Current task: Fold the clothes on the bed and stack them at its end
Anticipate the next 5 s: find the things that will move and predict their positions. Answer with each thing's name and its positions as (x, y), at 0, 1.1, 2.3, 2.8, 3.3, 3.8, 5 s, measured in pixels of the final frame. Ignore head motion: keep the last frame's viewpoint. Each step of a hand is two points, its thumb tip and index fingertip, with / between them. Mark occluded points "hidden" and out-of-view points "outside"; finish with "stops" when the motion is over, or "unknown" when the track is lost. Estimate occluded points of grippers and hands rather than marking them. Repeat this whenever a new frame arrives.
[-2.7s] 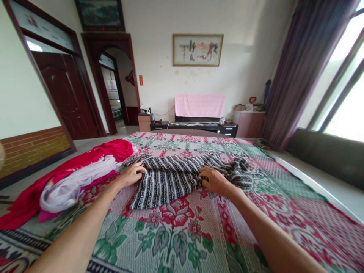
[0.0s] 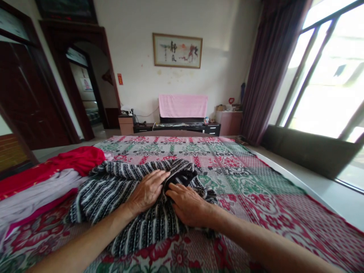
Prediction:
black and white striped sweater: (143, 205) (147, 205) (142, 205) (139, 204) (145, 205) (152, 194) (157, 193)
left hand: (161, 185)/(169, 173) (158, 187)/(169, 183) (163, 188)/(172, 179) (163, 188)/(169, 175) (155, 186)/(157, 173) (141, 176)/(145, 166) (129, 172)/(123, 160)
right hand: (174, 206)/(167, 199) (194, 170)/(192, 172) (179, 197)/(173, 179) (181, 190)/(176, 180) (191, 186)/(184, 170) (211, 164)/(207, 159) (210, 172)/(209, 170)

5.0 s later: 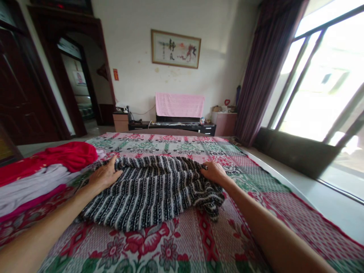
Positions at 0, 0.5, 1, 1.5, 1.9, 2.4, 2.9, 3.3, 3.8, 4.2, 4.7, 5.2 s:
black and white striped sweater: (149, 190) (154, 186) (161, 167) (158, 174) (158, 173) (159, 175) (157, 174) (156, 175) (155, 173) (153, 174) (158, 175) (155, 174)
left hand: (121, 169)/(116, 156) (110, 153)/(110, 153) (130, 140)/(123, 130) (119, 177)/(121, 174) (109, 184)/(106, 179) (98, 212)/(110, 189) (86, 187)/(92, 180) (84, 199)/(98, 181) (79, 182)/(86, 178) (67, 176)/(69, 181) (86, 186)/(89, 179) (89, 189)/(93, 180)
right hand: (203, 170)/(202, 168) (213, 152)/(211, 156) (214, 147)/(213, 138) (199, 167)/(195, 165) (202, 192)/(201, 174) (218, 181)/(217, 173) (214, 180)/(214, 168) (205, 207)/(202, 175) (215, 182)/(212, 176) (215, 176)/(214, 177) (231, 170)/(228, 166) (213, 179)/(215, 163)

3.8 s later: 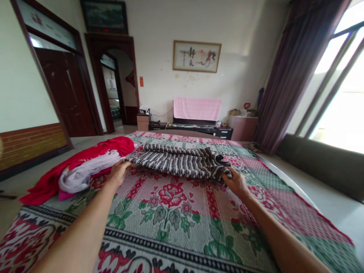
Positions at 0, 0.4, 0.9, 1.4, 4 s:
black and white striped sweater: (177, 162) (177, 162) (180, 164) (176, 163) (181, 173)
left hand: (132, 162)/(134, 160) (125, 157)/(125, 161) (132, 166)/(132, 162) (133, 168)/(134, 163) (168, 173)/(169, 164)
right hand: (223, 174)/(221, 170) (223, 168)/(222, 170) (236, 165)/(235, 163) (222, 172)/(225, 160) (231, 173)/(229, 169)

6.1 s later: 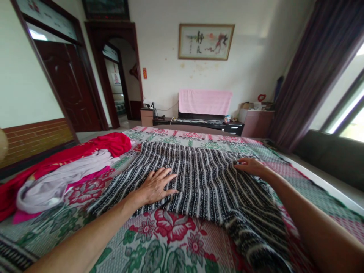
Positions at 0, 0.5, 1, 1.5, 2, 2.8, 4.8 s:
black and white striped sweater: (189, 182) (188, 181) (187, 180) (187, 181) (186, 180) (185, 179) (182, 178)
left hand: (176, 191)/(177, 176) (132, 165)/(128, 168) (132, 164)/(130, 169) (132, 165)/(132, 158) (134, 166)/(136, 160) (132, 167)/(134, 162) (132, 170)/(134, 163)
right hand: (236, 166)/(237, 164) (237, 170)/(243, 176) (241, 166)/(244, 173) unknown

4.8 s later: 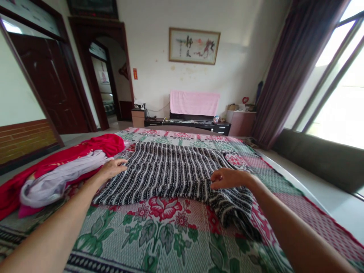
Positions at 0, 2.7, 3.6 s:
black and white striped sweater: (172, 173) (176, 148) (175, 151)
right hand: (213, 186)/(215, 185) (209, 141)/(210, 138) (220, 159)/(215, 158)

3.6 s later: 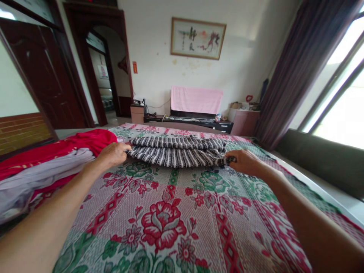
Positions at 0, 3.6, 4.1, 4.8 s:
black and white striped sweater: (177, 152) (178, 165) stops
left hand: (123, 154)/(131, 152) (136, 161)/(130, 157) (138, 161)/(132, 157) (147, 181)/(147, 173)
right hand: (232, 163)/(225, 161) (226, 150)/(228, 146) (226, 168)/(221, 166) (227, 198)/(216, 189)

